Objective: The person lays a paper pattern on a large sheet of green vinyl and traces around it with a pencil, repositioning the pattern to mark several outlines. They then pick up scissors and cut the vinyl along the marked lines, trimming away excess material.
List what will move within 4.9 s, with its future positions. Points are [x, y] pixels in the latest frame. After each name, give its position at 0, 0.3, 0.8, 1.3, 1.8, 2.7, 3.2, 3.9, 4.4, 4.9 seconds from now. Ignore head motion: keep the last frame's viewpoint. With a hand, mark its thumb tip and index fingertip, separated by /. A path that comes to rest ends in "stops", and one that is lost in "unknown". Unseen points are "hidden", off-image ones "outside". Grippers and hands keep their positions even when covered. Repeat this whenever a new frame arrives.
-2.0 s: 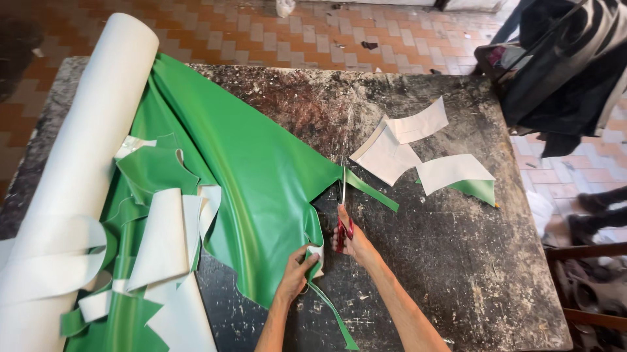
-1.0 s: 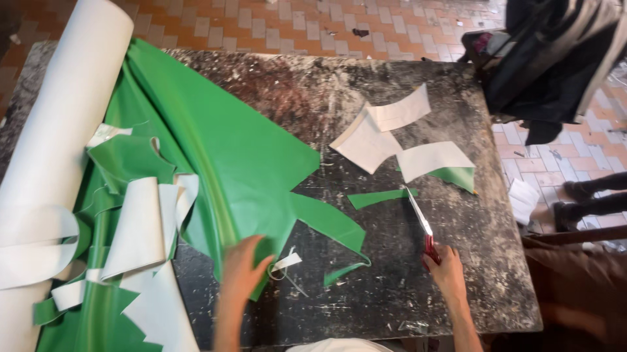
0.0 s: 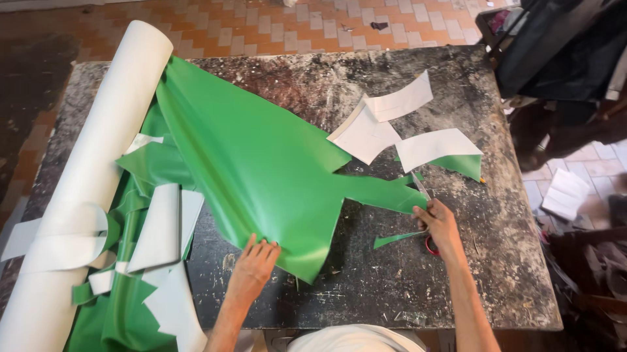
red-handled scissors: [424, 196] [424, 196] [422, 215] [398, 241] [408, 241] [342, 268] [338, 239] [473, 280] outside [455, 257]
large green vinyl sheet: [260, 166] [268, 170] [260, 163] [253, 161] [258, 163] [257, 167] [261, 165] [260, 164] [269, 176] [269, 176]
green vinyl offcut with thin tail: [387, 194] [386, 231] [386, 231] [386, 231] [386, 231] [386, 231] [386, 231] [386, 231] outside hidden
left hand: [267, 262]/[275, 246] [281, 277]/[289, 267] [279, 258]/[281, 255] [293, 271]/[294, 265] [290, 269]/[292, 264] [288, 274]/[291, 269] [288, 278]/[292, 272] [316, 238]/[322, 204] outside [259, 220]/[260, 212]
right hand: [416, 210]/[417, 214] [450, 257]/[458, 245] [450, 249]/[464, 244] [439, 277]/[453, 282] [427, 279]/[446, 278] [376, 293]/[368, 313] [363, 256]/[360, 276] [463, 289]/[458, 306] outside [443, 282]/[452, 284]

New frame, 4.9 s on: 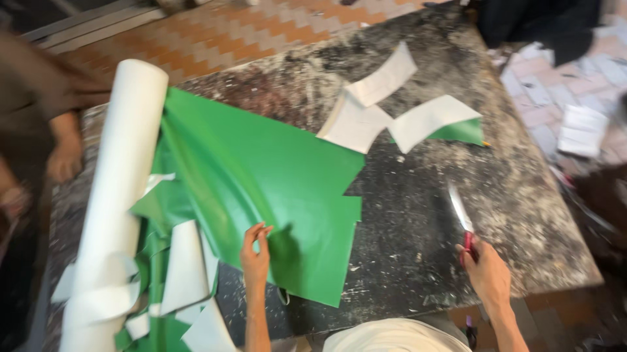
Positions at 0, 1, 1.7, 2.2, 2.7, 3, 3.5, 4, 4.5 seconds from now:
red-handled scissors: [466, 230] [424, 172] stops
large green vinyl sheet: [265, 186] [266, 194] [268, 178] [247, 200] [256, 190] stops
Solero printed paper pattern: [353, 123] [353, 123] [353, 123] [353, 123] [353, 123] [351, 123] [338, 114] [297, 248] [300, 262]
left hand: [265, 232]/[265, 224] [232, 253]/[206, 240] [180, 266]/[169, 248] [152, 268]/[130, 250] [305, 253]/[284, 237] [315, 270]/[293, 254] [312, 269]/[292, 254] [248, 271]/[235, 256] [264, 284]/[249, 266]
right hand: [463, 252]/[473, 253] [351, 219]/[365, 211] [385, 189]/[393, 181] [351, 241]/[362, 231] [359, 156]/[371, 132] [358, 152]/[367, 129] [371, 113]/[373, 109] [326, 225]/[323, 221] [333, 242]/[327, 229]

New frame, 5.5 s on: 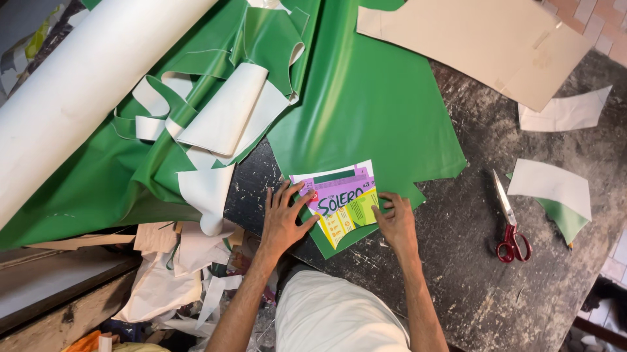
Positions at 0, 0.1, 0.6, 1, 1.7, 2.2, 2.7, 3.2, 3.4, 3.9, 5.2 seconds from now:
yellow pencil: [571, 245] [571, 245] [571, 245] [571, 245] [571, 245] [571, 245] [571, 245] [571, 245] [571, 245] hidden [410, 193]
left hand: [319, 220]/[314, 192] [318, 223]/[312, 194] [313, 225]/[303, 190] [315, 211]/[302, 177] [284, 132]/[284, 104] [306, 207]/[296, 182] [307, 209]/[291, 178] [302, 210]/[289, 181] [299, 209]/[289, 179] [312, 200]/[323, 178] [345, 219]/[353, 186]
right hand: [374, 208]/[381, 194] [374, 210]/[380, 198] [370, 213]/[376, 207] [363, 211]/[364, 202] [329, 218]/[330, 197] [345, 215]/[341, 199] [373, 215]/[377, 208] [373, 217]/[377, 211] [372, 216]/[376, 211] [561, 224]/[583, 219] [389, 196]/[393, 189]

